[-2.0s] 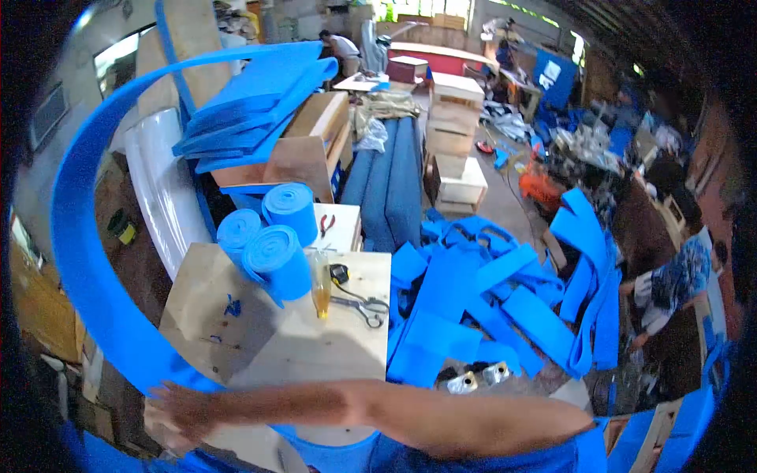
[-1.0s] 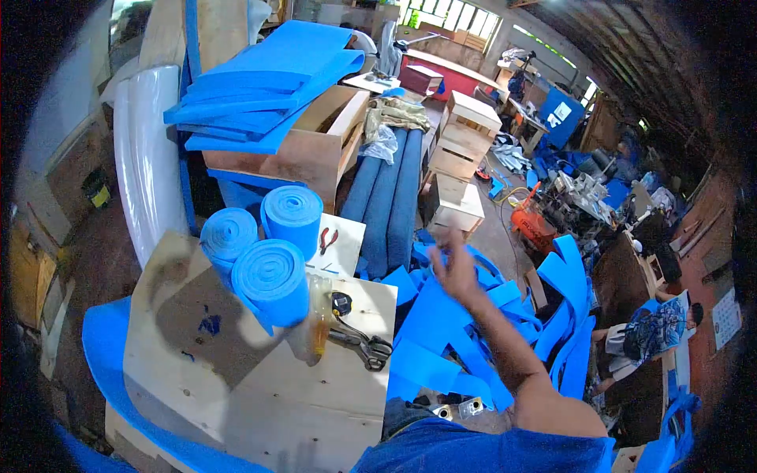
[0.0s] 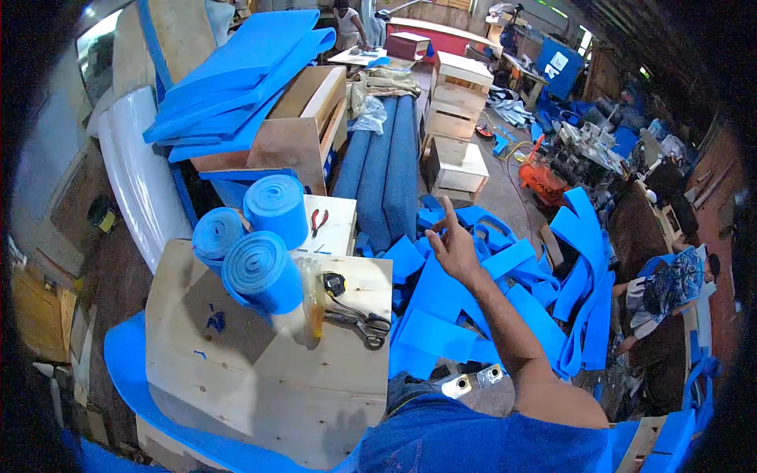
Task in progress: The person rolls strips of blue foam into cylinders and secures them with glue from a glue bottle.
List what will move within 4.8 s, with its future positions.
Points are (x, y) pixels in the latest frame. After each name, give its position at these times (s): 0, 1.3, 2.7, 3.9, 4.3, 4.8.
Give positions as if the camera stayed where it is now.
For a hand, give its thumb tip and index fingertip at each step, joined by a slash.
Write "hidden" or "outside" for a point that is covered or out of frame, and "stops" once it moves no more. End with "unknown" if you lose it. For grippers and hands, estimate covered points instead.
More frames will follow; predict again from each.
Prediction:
blue foam strip: hidden hidden (221, 404) (267, 441) (271, 437) (274, 441)
right hand: (429, 235)/(449, 197) (412, 390)/(408, 356) (352, 442)/(355, 437) (369, 440)/(368, 438) (372, 435)/(360, 426) (379, 456)/(351, 457)

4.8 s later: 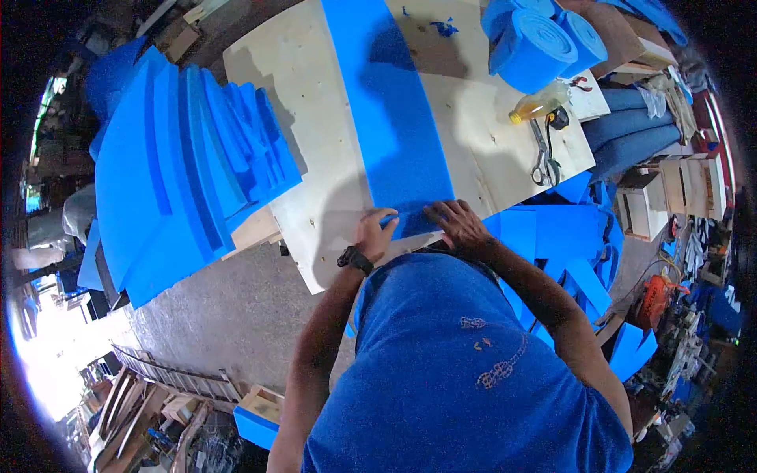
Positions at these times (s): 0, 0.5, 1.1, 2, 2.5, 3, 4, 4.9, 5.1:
blue foam strip: (393, 124) (395, 134) (392, 121) (381, 88) (380, 74) (384, 73) (390, 141) (379, 102) (373, 93)
left hand: (396, 220)/(393, 210) (392, 245)/(390, 227) (388, 205)/(371, 196) (382, 167)/(365, 174) (384, 161)/(366, 163) (377, 156)/(363, 156) (381, 251)/(366, 240) (360, 175)/(351, 173) (372, 178)/(351, 164)
right hand: (443, 238)/(430, 210) (440, 234)/(429, 217) (423, 221)/(413, 198) (417, 157)/(422, 137) (416, 138)/(420, 120) (439, 166)/(448, 146) (440, 235)/(449, 227) (405, 202)/(411, 166) (396, 159)/(410, 130)

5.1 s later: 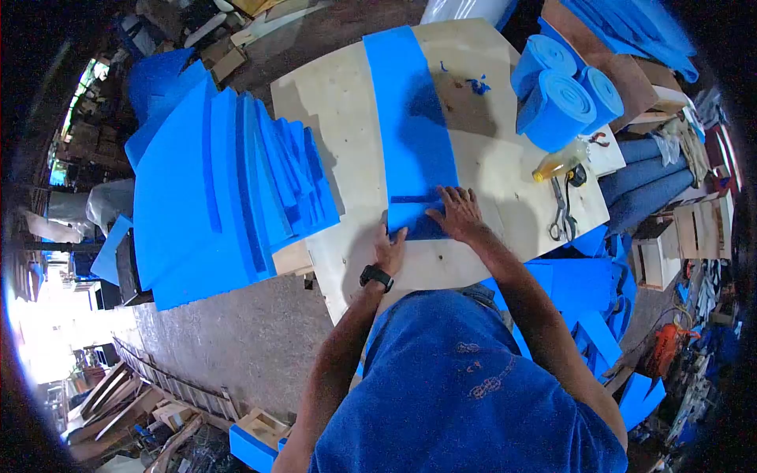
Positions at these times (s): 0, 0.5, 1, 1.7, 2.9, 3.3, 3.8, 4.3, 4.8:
blue foam strip: (413, 148) (414, 145) (412, 169) (413, 178) (412, 149) (419, 181) (414, 167) (414, 156) (418, 178)
left hand: (406, 226)/(387, 211) (408, 225)/(395, 211) (400, 275)/(388, 269) (405, 267)/(391, 264) (401, 222)/(389, 212) (416, 294)/(405, 286) (406, 214)/(388, 215) (410, 231)/(397, 219) (413, 272)/(401, 268)
right hand: (429, 211)/(443, 185) (454, 216)/(465, 201) (449, 270)/(461, 243) (447, 250)/(458, 247) (450, 222)/(464, 201) (456, 271)/(471, 259) (454, 188)/(460, 176) (450, 222)/(456, 206) (459, 292)/(465, 260)

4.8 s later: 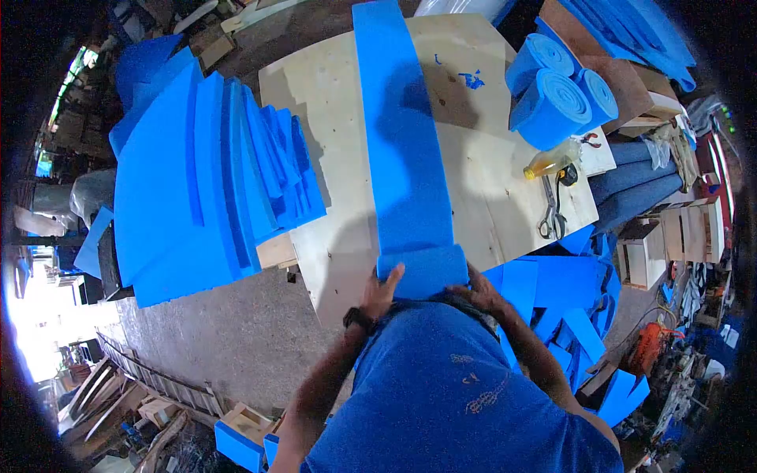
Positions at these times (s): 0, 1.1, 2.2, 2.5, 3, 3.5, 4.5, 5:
blue foam strip: (409, 171) (408, 173) (419, 192) (418, 179) (416, 170) (417, 209) (430, 213) (428, 189)
left hand: (402, 268)/(389, 263) (415, 284)/(406, 264) (404, 275)/(405, 267) (394, 220)/(396, 217) (402, 220)/(391, 206) (397, 253)/(389, 245) (406, 273)/(394, 259) (386, 180)/(391, 183)
right hand: (449, 289)/(454, 256) (454, 288)/(458, 268) (456, 299)/(463, 263) (452, 211)/(468, 206) (485, 195)/(464, 190) (459, 281)/(460, 251) (466, 285)/(462, 259) (454, 228)/(468, 223)

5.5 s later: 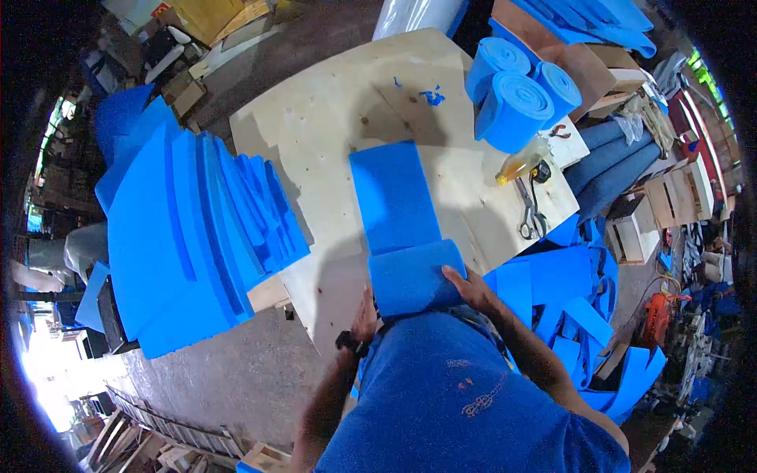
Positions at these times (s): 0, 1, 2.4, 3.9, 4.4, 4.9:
blue foam strip: (408, 248) (398, 186) (436, 215) (438, 217) (436, 221) (423, 228)
left hand: (366, 287)/(378, 280) (386, 154)/(385, 131) (439, 250)/(421, 187) (436, 237)/(441, 211) (443, 219)/(445, 196) (442, 253)/(446, 228)
right hand: (446, 268)/(449, 264) (388, 221)/(392, 174) (515, 167)/(511, 162) (520, 202)/(518, 196) (465, 245)/(463, 236) (477, 225)/(476, 215)

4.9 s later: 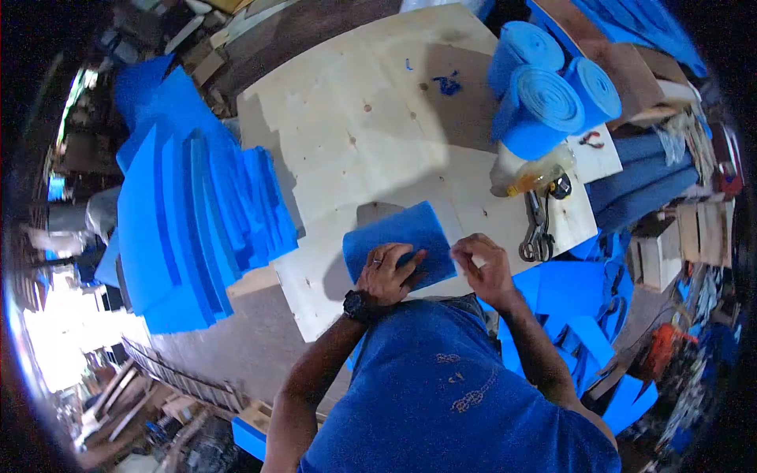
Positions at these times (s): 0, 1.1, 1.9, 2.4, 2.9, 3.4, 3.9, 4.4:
blue foam strip: (399, 248) (385, 251) (369, 249) (425, 235) (394, 242) (372, 267) (367, 263) (352, 270)
clear plastic glue bottle: (538, 174) (538, 174) (538, 174) (538, 174) (538, 174) (536, 172) (543, 216) (370, 242)
small blue foam scrap: hidden hidden (432, 261) (369, 338) (352, 357) (344, 366) stops
left hand: (417, 276)/(422, 252) (421, 282)/(413, 271) (423, 277)/(415, 248) (442, 269)/(421, 205) (392, 291)/(350, 225) (369, 317)/(331, 256) (353, 307)/(327, 242) (343, 303)/(324, 236)
right hand: (454, 257)/(455, 247) (403, 255)/(400, 248) (405, 304)/(403, 266) outside (546, 171)/(550, 169) (532, 168)/(537, 169) (532, 219)/(523, 211) (327, 281)/(330, 258)

